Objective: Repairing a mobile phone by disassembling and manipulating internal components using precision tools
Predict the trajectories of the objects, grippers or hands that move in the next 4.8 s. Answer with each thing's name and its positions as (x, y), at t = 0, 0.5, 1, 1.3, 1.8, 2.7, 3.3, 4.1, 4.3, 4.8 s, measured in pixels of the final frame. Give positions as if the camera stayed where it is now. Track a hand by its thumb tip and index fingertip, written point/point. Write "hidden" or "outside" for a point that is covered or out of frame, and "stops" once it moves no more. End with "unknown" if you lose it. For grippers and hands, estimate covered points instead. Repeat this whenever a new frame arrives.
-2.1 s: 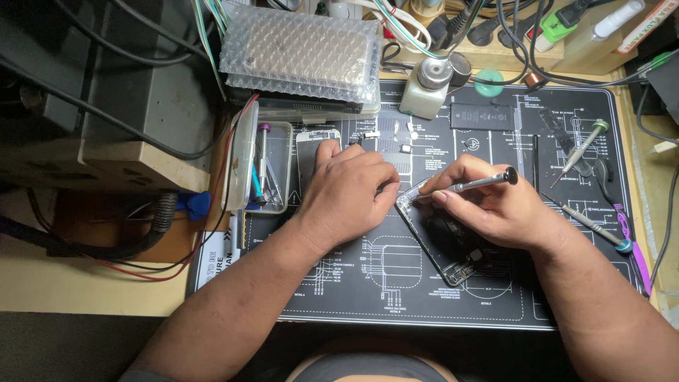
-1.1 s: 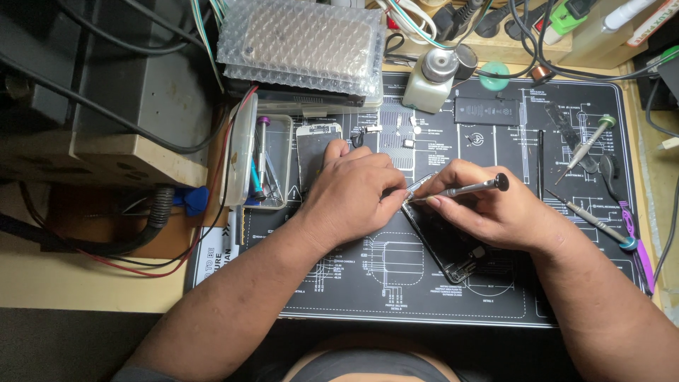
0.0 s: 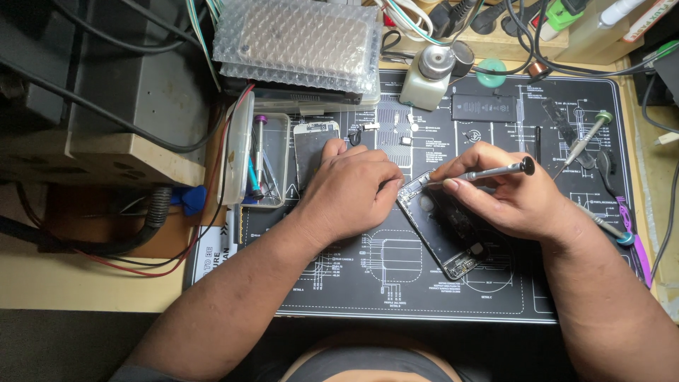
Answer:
silver precision screwdriver with black cap: (484, 174) (474, 178) (462, 183) (462, 183) (457, 184) (455, 188) (422, 182) (412, 185) (419, 180) (422, 173)
right hand: (450, 185)/(445, 178) (441, 191)/(435, 183) (423, 191)/(427, 186) (423, 190)/(427, 189) (416, 192)/(421, 187) (417, 196)/(419, 191) (407, 191)/(400, 168) (408, 191)/(411, 164) (419, 183)/(423, 153) (409, 191)/(431, 135)

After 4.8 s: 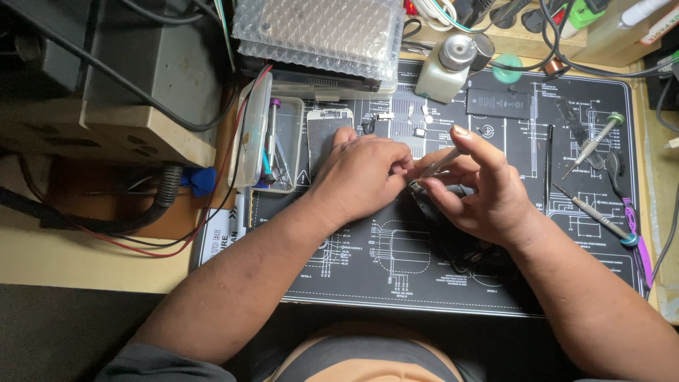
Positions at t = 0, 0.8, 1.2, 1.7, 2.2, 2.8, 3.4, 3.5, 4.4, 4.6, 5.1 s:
silver precision screwdriver with black cap: (439, 162) (452, 159) (474, 148) (473, 148) (475, 147) (479, 147) (481, 148) stops
left hand: (405, 172)/(402, 177) (405, 171)/(404, 176) (419, 185)/(413, 180) (417, 177)/(418, 179) (421, 183)/(415, 180) (416, 176)/(416, 178) (419, 176)/(420, 182) (420, 176)/(417, 184) (423, 175)/(421, 179) stops
right hand: (424, 181)/(453, 124) (433, 179)/(483, 119) (450, 170)/(515, 111) (451, 171)/(517, 111) (452, 171)/(516, 112) (453, 171)/(518, 112) (454, 172)/(522, 114) (454, 172)/(523, 113) (457, 170)/(529, 114) stops

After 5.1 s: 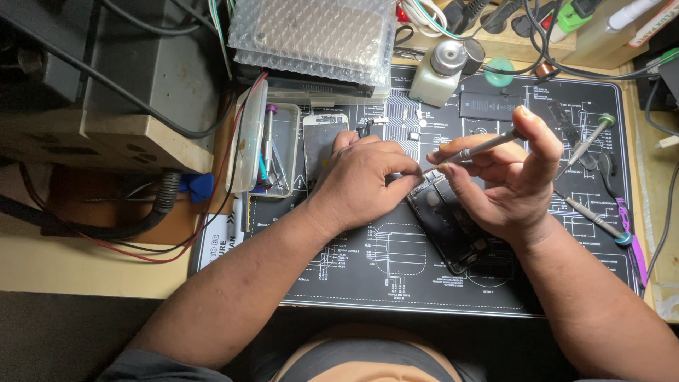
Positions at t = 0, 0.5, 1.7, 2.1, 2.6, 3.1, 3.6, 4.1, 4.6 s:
silver precision screwdriver with black cap: (476, 150) (477, 151) (433, 169) (433, 170) (457, 161) (452, 164) (452, 164) (444, 168) (434, 172)
left hand: (418, 179)/(416, 182) (412, 180)/(417, 180) (403, 179)/(402, 177) (402, 178)/(402, 177) (405, 187)/(410, 179) (409, 182)/(408, 184) (414, 185)/(409, 183) (403, 172)/(400, 175) (396, 175)/(398, 180)
right hand: (451, 173)/(516, 118) (452, 174)/(516, 123) (426, 188)/(453, 144) (426, 190)/(451, 147) (443, 177)/(490, 136) (440, 181)/(484, 140) (439, 181)/(484, 139) (433, 186)/(469, 147) (425, 191)/(452, 149)

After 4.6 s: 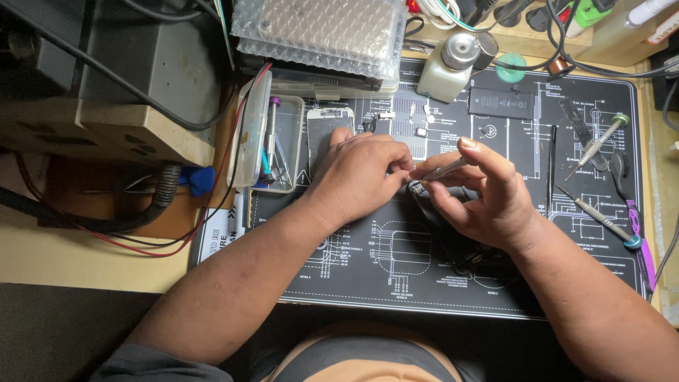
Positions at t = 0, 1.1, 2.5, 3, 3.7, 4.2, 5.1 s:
silver precision screwdriver with black cap: (443, 170) (443, 166) (458, 167) (454, 170) (426, 182) hidden hidden
left hand: (402, 171)/(404, 177) (401, 171)/(404, 177) (406, 182)/(406, 187) (402, 182)/(405, 188) (410, 181)/(407, 188) stops
right hand: (433, 189)/(464, 147) (434, 188)/(464, 141) (429, 188)/(481, 152) (430, 191)/(470, 142) (434, 185)/(431, 168) (431, 186)/(428, 161) (427, 191)/(418, 182)

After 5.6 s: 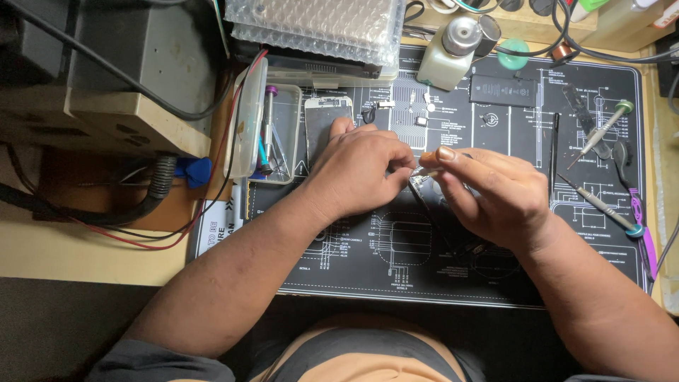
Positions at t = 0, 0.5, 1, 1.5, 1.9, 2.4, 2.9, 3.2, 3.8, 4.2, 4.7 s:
silver precision screwdriver with black cap: (426, 171) (433, 168) (432, 170) (429, 172) (432, 171) (436, 171) (434, 168) (437, 171) (439, 169) (457, 172) (576, 93)
left hand: (412, 172)/(402, 177) (410, 172)/(404, 177) (412, 172)/(404, 177) (411, 171)/(402, 178) (415, 181)/(428, 170) (436, 182)/(443, 177) (435, 175)/(437, 180) (435, 176)/(437, 179) (440, 180)/(439, 178) (424, 181)/(423, 183) (411, 163)/(419, 147)
right hand: (441, 170)/(435, 154) (432, 175)/(436, 148) (434, 172)/(438, 149) (440, 166)/(432, 151) (447, 162)/(438, 150) (485, 204)/(473, 185) (610, 305)/(595, 299) (568, 321)/(562, 313) (617, 354)/(611, 326) (433, 176)/(424, 153) (576, 105)/(565, 122)

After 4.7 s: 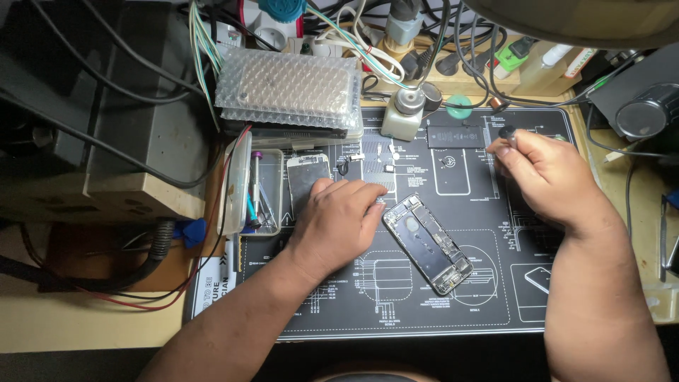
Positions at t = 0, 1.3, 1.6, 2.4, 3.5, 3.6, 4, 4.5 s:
silver precision screwdriver with black cap: (506, 138) (472, 156) (467, 173) (432, 180) (417, 191) stops
opened phone chassis: (428, 244) (409, 254) (405, 254) stops
left hand: (380, 207)/(386, 193) (396, 228)/(408, 181) (391, 230)/(411, 181) (395, 206)/(403, 180) (374, 195)/(381, 182) (376, 197)/(383, 186) (380, 203)/(387, 194) (388, 217)/(396, 212)
right hand: (508, 147)/(504, 161) (468, 169)/(469, 162) (453, 186)/(453, 174) (413, 200)/(415, 191) (416, 199)/(418, 203) stops

